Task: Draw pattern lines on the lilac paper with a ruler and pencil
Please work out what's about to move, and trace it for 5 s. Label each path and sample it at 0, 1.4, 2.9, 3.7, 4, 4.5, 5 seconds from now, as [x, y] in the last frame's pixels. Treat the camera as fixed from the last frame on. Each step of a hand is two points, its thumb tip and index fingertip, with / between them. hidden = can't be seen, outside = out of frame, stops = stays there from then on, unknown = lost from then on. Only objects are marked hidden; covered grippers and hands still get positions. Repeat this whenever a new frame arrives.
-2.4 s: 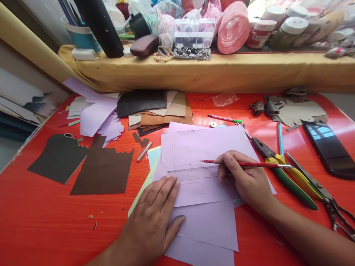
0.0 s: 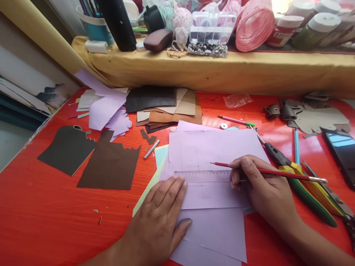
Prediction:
red pencil: [267, 171] [220, 163] [209, 167] [216, 166] [219, 167] [215, 168] [210, 170]
clear plastic ruler: [211, 177] [197, 175] [193, 177] [195, 178] [196, 179] [194, 178] [192, 179]
right hand: [240, 157]/[229, 169] [195, 155]/[192, 172] [184, 159]/[184, 176] [190, 159]/[192, 177] [192, 158]/[193, 177] [188, 161]/[192, 179] [186, 163]/[189, 181]

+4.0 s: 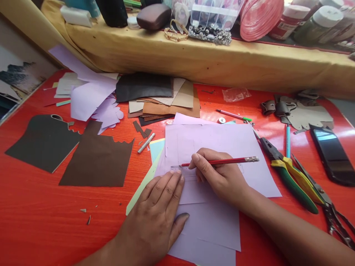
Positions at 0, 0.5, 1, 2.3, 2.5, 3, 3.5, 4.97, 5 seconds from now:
red pencil: [219, 162] [216, 163] [211, 166] [211, 165] [211, 165] [210, 165] [210, 165] [255, 161] [256, 161]
clear plastic ruler: [194, 174] [192, 173] [190, 174] [190, 174] [190, 174] [190, 174] [190, 174] [208, 170] [208, 170]
right hand: [192, 153]/[191, 172] [188, 156]/[191, 174] [185, 158]/[188, 177] [186, 157]/[187, 175] [185, 158]/[186, 175] [184, 157]/[188, 175] [186, 156]/[187, 175] [228, 149]/[220, 166] [228, 150]/[220, 166]

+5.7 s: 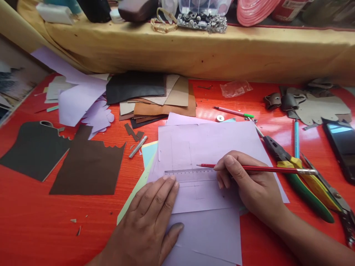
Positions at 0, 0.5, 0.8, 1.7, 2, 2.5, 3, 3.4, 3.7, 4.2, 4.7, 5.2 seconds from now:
red pencil: [256, 168] [263, 166] [258, 166] [254, 166] [254, 167] [256, 167] [255, 168] [256, 168] [255, 168] [258, 167] [245, 170] [243, 170]
right hand: [223, 155]/[216, 173] [230, 151]/[222, 173] [226, 152]/[222, 177] [222, 154]/[218, 176] [221, 153]/[223, 181] [223, 153]/[220, 178] [222, 154]/[223, 181] [224, 154]/[222, 179] [222, 154]/[221, 179] [228, 152]/[221, 175] [216, 157]/[210, 177] [213, 158]/[208, 178]

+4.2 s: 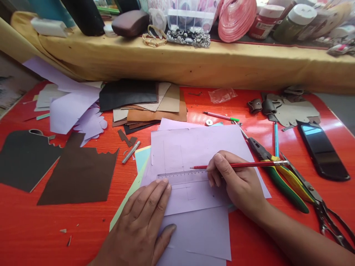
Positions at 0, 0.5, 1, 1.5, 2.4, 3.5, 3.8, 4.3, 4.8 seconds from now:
red pencil: [239, 166] [229, 169] [227, 170] [232, 170] [236, 168] [229, 171] [228, 172] [228, 172] [243, 164]
right hand: [214, 154]/[210, 175] [204, 158]/[200, 177] [201, 160]/[198, 178] [204, 160]/[203, 179] [208, 157]/[206, 178] [201, 161]/[201, 181] [200, 161]/[199, 181] [201, 162]/[199, 180] [219, 150]/[211, 169]

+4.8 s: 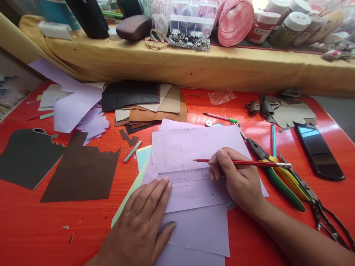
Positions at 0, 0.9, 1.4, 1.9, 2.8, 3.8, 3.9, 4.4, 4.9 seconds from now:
red pencil: [241, 163] [238, 166] [241, 167] [245, 165] [249, 161] [241, 163] stops
right hand: [218, 149]/[211, 168] [216, 153]/[212, 175] [218, 153]/[212, 172] [220, 149]/[213, 168] [224, 146]/[215, 164] [219, 149]/[211, 168] [219, 149]/[211, 168] [217, 148]/[212, 169] [217, 148]/[213, 170]

